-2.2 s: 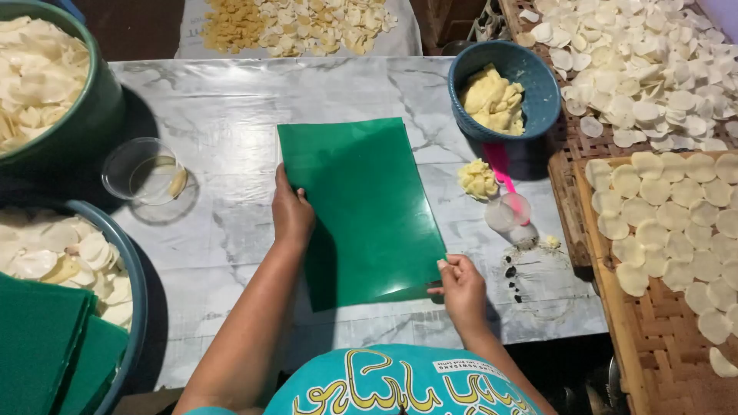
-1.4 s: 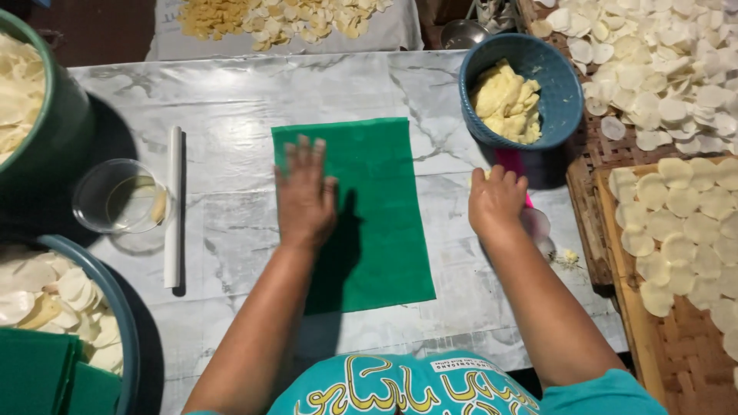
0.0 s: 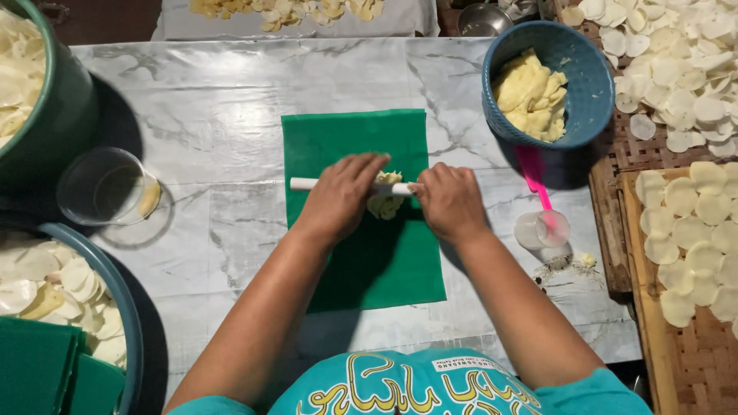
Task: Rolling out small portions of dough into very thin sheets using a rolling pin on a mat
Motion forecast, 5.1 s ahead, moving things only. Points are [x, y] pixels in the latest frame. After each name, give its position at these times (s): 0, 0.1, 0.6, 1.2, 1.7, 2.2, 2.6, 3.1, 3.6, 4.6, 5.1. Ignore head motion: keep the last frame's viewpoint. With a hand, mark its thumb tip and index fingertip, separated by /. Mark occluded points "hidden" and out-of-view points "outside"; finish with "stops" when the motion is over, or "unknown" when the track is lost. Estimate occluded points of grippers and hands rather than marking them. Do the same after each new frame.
white rolling pin: [369, 187] [371, 182] [371, 179] [377, 190] [380, 195] [373, 199] [369, 191] [369, 232] [370, 236] [368, 209] [366, 216]
left hand: [377, 191]/[387, 159] [370, 177]/[369, 146] [355, 168]/[345, 144] [348, 169]/[332, 133] [349, 169]/[334, 132] [347, 183]/[332, 147] [340, 163]/[324, 127] [333, 232]/[342, 210] [345, 233]/[329, 198] [342, 183]/[325, 149] [332, 169]/[313, 138]
right hand: [409, 188]/[425, 188] [404, 180]/[422, 191] [414, 166]/[425, 182] [416, 168]/[436, 142] [417, 172]/[432, 188] [408, 189]/[424, 157] [397, 164]/[421, 132] [419, 237]/[416, 207] [406, 234]/[415, 199] [400, 185]/[410, 154] [400, 169]/[421, 146]

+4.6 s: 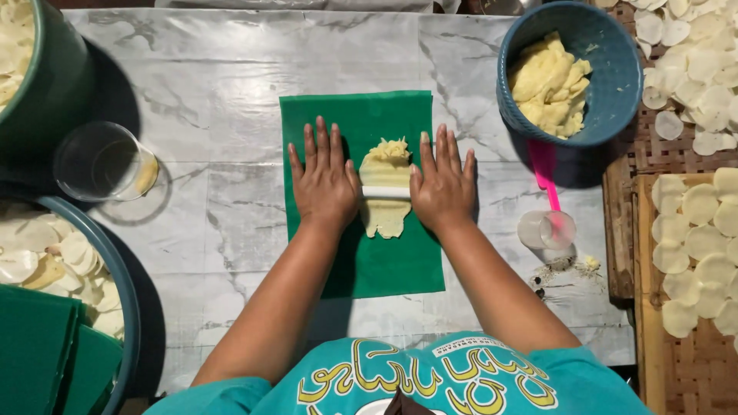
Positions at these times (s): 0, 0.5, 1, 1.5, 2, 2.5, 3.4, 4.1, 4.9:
white rolling pin: [377, 191] [375, 196] [376, 198] [378, 228] [381, 184] [379, 166] [376, 216] [381, 133] [376, 133]
left hand: [351, 163]/[335, 127] [342, 148]/[323, 114] [346, 167]/[331, 132] [340, 230]/[350, 216] [359, 170]/[343, 144] [354, 118]/[337, 86] [350, 225]/[352, 200] [343, 133]/[356, 124] [353, 134]/[356, 112]
right hand: [411, 168]/[423, 136] [411, 152]/[435, 129] [404, 162]/[424, 130] [422, 237]/[415, 223] [404, 178]/[430, 145] [404, 122]/[431, 87] [412, 228]/[413, 202] [419, 148]/[416, 126] [407, 146]/[418, 115]

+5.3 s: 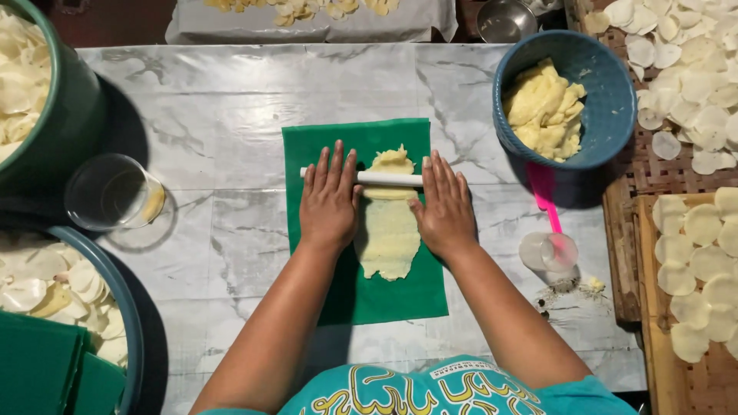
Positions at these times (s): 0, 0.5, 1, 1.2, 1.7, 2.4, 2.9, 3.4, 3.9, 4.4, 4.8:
white rolling pin: [378, 178] [386, 179] [379, 203] [379, 192] [382, 208] [402, 245] [403, 228] [394, 182] [393, 201] [394, 165] [390, 174]
small portion of yellow dough: [389, 214] [392, 211] [388, 209] [387, 204] [389, 210] [411, 219] [406, 221] [399, 231] [400, 221] stops
left hand: [361, 187]/[353, 153] [358, 153]/[348, 130] [356, 213]/[344, 180] [354, 184]/[340, 158] [352, 181]/[337, 151] [378, 257]/[366, 221] [376, 240]/[361, 206] [369, 129]/[350, 99] [368, 209]/[367, 192] [377, 152]/[365, 124] [372, 174]/[362, 141]
right hand: [407, 199]/[425, 161] [418, 159]/[430, 139] [410, 214]/[429, 178] [404, 186]/[425, 150] [408, 177]/[424, 146] [423, 266]/[450, 230] [416, 248]/[439, 211] [402, 139]/[428, 103] [421, 213]/[416, 195] [412, 162]/[433, 129] [409, 186]/[435, 147]

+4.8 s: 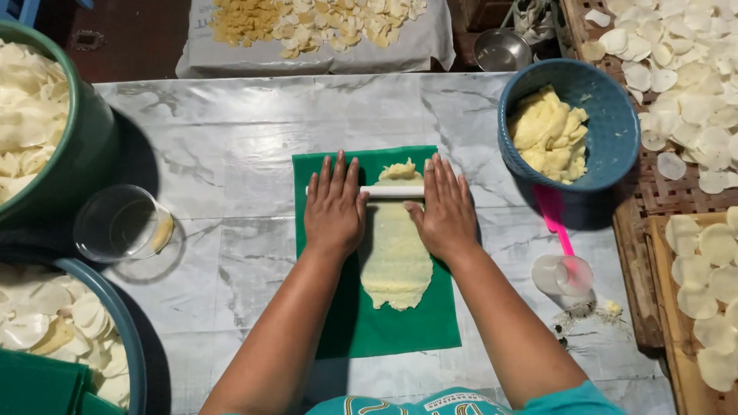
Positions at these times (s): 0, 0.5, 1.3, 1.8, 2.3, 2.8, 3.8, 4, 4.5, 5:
white rolling pin: [384, 193] [382, 177] [368, 210] [387, 250] [384, 230] [389, 199] [386, 194] [387, 174] [393, 172] [387, 192]
small portion of yellow dough: [397, 237] [395, 238] [399, 250] [400, 249] [399, 253] [400, 245] stops
left hand: [367, 193]/[355, 162] [363, 152]/[344, 121] [359, 196]/[348, 204] [349, 260]/[349, 247] [350, 242]/[348, 225] [369, 176]/[359, 152] [362, 199]/[347, 165] [363, 152]/[346, 126] [364, 177]/[366, 164] [369, 178]/[354, 153]
right hand: [404, 204]/[427, 165] [392, 167]/[424, 120] [406, 200]/[405, 186] [408, 189]/[404, 175] [409, 237]/[414, 224] [409, 180]/[427, 154] [408, 214]/[420, 174] [400, 166]/[419, 128] [429, 180]/[426, 159] [408, 183]/[426, 148]

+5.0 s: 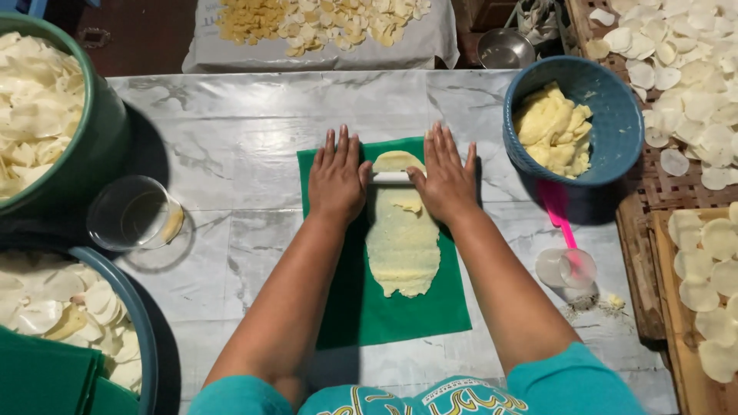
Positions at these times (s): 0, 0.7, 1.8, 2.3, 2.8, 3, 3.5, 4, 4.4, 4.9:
white rolling pin: [387, 178] [372, 200] [380, 167] [377, 159] [384, 182] [385, 197] [384, 164] [384, 150] [383, 122] [390, 172]
small portion of yellow dough: [402, 226] [405, 229] [402, 226] [399, 225] [399, 215] [399, 214] [400, 212] [402, 210] stops
left hand: [369, 163]/[355, 138] [354, 204]/[355, 193] [372, 146]/[361, 123] [362, 135]/[350, 111] [364, 189]/[366, 176] [362, 196]/[359, 173] [359, 115]/[343, 86] [356, 130]/[341, 107] [361, 78]/[352, 78] [369, 181]/[373, 167]
right hand: [408, 169]/[426, 134] [428, 185]/[424, 168] [400, 153]/[422, 127] [398, 142]/[420, 111] [434, 189]/[424, 170] [418, 210]/[433, 173] [407, 122]/[423, 92] [404, 129]/[422, 108] [420, 58]/[440, 48] [441, 178]/[430, 163]

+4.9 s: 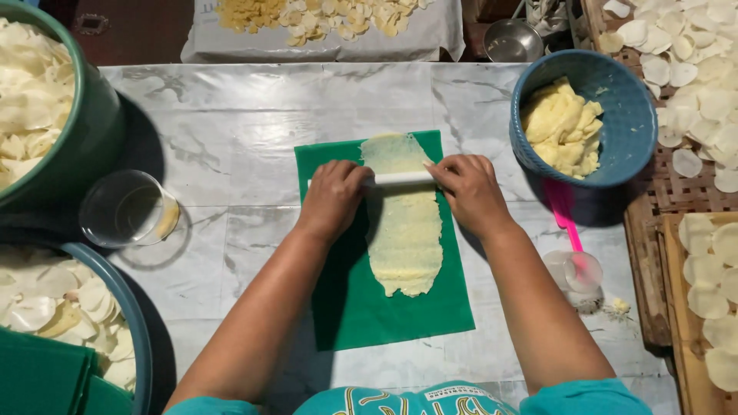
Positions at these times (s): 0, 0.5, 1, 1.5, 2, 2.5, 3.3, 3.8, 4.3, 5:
white rolling pin: [386, 180] [385, 197] [390, 227] [389, 251] [393, 276] [391, 282] [411, 315] [459, 255] [495, 260] [493, 263]
small portion of yellow dough: [402, 214] [394, 213] [396, 214] [394, 203] [391, 208] [390, 207] [402, 223] [398, 223] [408, 236] [408, 236]
left hand: [365, 189]/[369, 174] [357, 177]/[342, 141] [361, 187]/[341, 154] [374, 262]/[361, 225] [373, 273]/[360, 235] [374, 290]/[364, 253] [314, 266]/[293, 243] [316, 212]/[304, 199] [323, 222]/[304, 194] [326, 236]/[333, 211]
right hand: [440, 186]/[428, 171] [418, 172]/[422, 140] [423, 174]/[433, 143] [423, 243]/[440, 214] [418, 270]/[425, 233] [420, 291]/[429, 255] [452, 339]/[454, 321] [466, 314]/[478, 316] [498, 318]/[514, 294] [565, 131]/[563, 93]

